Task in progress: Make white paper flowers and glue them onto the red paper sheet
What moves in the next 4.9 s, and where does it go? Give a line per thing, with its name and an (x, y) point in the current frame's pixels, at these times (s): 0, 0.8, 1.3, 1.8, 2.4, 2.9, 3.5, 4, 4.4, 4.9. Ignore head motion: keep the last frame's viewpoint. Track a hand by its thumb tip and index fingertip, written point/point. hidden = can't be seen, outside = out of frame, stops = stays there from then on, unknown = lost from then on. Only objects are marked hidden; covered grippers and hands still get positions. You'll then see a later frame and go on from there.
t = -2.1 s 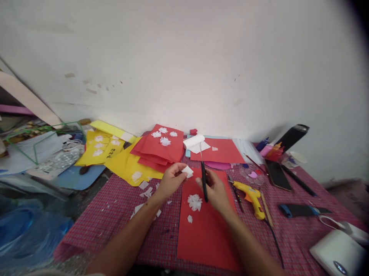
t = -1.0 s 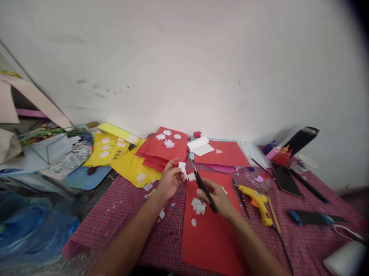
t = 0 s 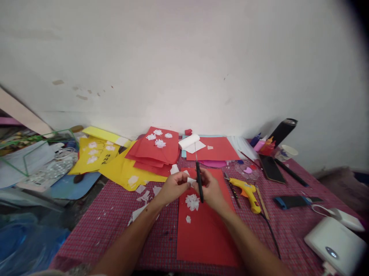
black-handled scissors: (198, 172) (209, 166) (200, 170) (197, 172) (197, 171) (201, 171) (188, 183) stops
small folded white paper: (191, 181) (186, 177) (187, 178) (191, 182) (190, 180) (183, 172) (168, 162) stops
right hand: (193, 184)/(194, 171) (201, 176)/(201, 169) (191, 182)/(195, 172) (193, 186)/(194, 173) (192, 184)/(193, 175) (196, 180)/(194, 173) (192, 194)/(188, 194) (190, 196)/(187, 196) stops

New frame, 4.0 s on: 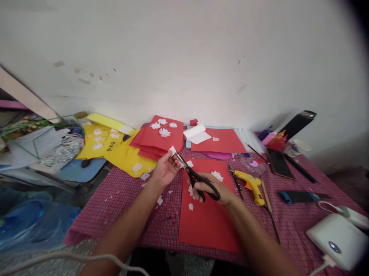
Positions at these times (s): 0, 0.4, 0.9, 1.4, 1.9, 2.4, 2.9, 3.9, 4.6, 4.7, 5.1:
black-handled scissors: (191, 173) (192, 171) (191, 174) (191, 173) (190, 174) (191, 172) (195, 169) (206, 161) (204, 159) (202, 161) (193, 171)
small folded white paper: (173, 151) (174, 152) (173, 151) (173, 152) (173, 151) (175, 153) (179, 155) (196, 172) (190, 164) (185, 160) (174, 152)
left hand: (172, 151)/(174, 154) (174, 153)/(175, 155) (172, 152)/(173, 154) (173, 152)/(174, 154) (172, 151)/(173, 154) (176, 153)/(177, 156) (180, 156)/(180, 159) (198, 172)/(195, 171) (187, 163)/(188, 161) (182, 159)/(183, 157) (171, 152)/(171, 151)
right hand: (195, 185)/(191, 185) (195, 184)/(191, 183) (194, 185)/(190, 186) (195, 185)/(191, 185) (193, 186)/(190, 186) (194, 184)/(191, 184) (197, 180)/(193, 180) (200, 174)/(200, 165) (203, 168)/(199, 167) (205, 167)/(197, 170) (200, 176)/(189, 180)

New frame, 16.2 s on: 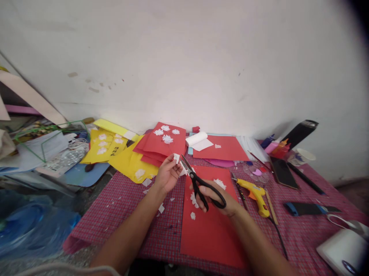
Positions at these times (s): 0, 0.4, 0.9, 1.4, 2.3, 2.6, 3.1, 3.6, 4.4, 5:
black-handled scissors: (195, 179) (195, 179) (195, 179) (216, 167) stops
small folded white paper: (176, 158) (177, 159) (177, 158) (196, 173) (200, 175) stops
left hand: (177, 161)/(174, 156) (178, 161)/(174, 156) (178, 161)/(174, 156) (197, 177)/(194, 174) (200, 180)/(200, 175) (201, 180)/(200, 175) (202, 180)/(200, 175) (203, 183)/(201, 175) (203, 181)/(201, 176) (201, 179)/(201, 175)
right hand: (200, 188)/(192, 190) (200, 187)/(193, 190) (201, 188)/(193, 190) (205, 177)/(208, 167) stops

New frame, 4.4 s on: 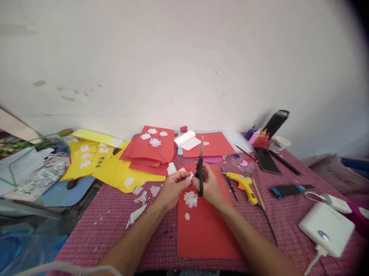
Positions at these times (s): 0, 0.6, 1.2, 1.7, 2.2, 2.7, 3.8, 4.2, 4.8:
black-handled scissors: (201, 166) (202, 165) (199, 168) (199, 168) (199, 167) (198, 168) (182, 181) (183, 182) (185, 179)
small folded white paper: (191, 176) (190, 175) (190, 177) (191, 177) (190, 177) (182, 173) (165, 163) (165, 163) (171, 166)
left hand: (192, 181)/(190, 175) (190, 179)/(190, 175) (191, 182)/(189, 175) (191, 179)/(190, 177) (191, 179)/(191, 178) (178, 170)/(181, 169) (164, 164)/(162, 161) (164, 164)/(162, 161) (170, 166)/(166, 157)
right hand: (192, 179)/(195, 166) (192, 178)/(195, 165) (192, 181)/(194, 166) (192, 181)/(194, 166) (192, 179)/(194, 166) (192, 179)/(191, 169) (188, 190)/(180, 192) (188, 189)/(180, 192) (192, 187)/(182, 189)

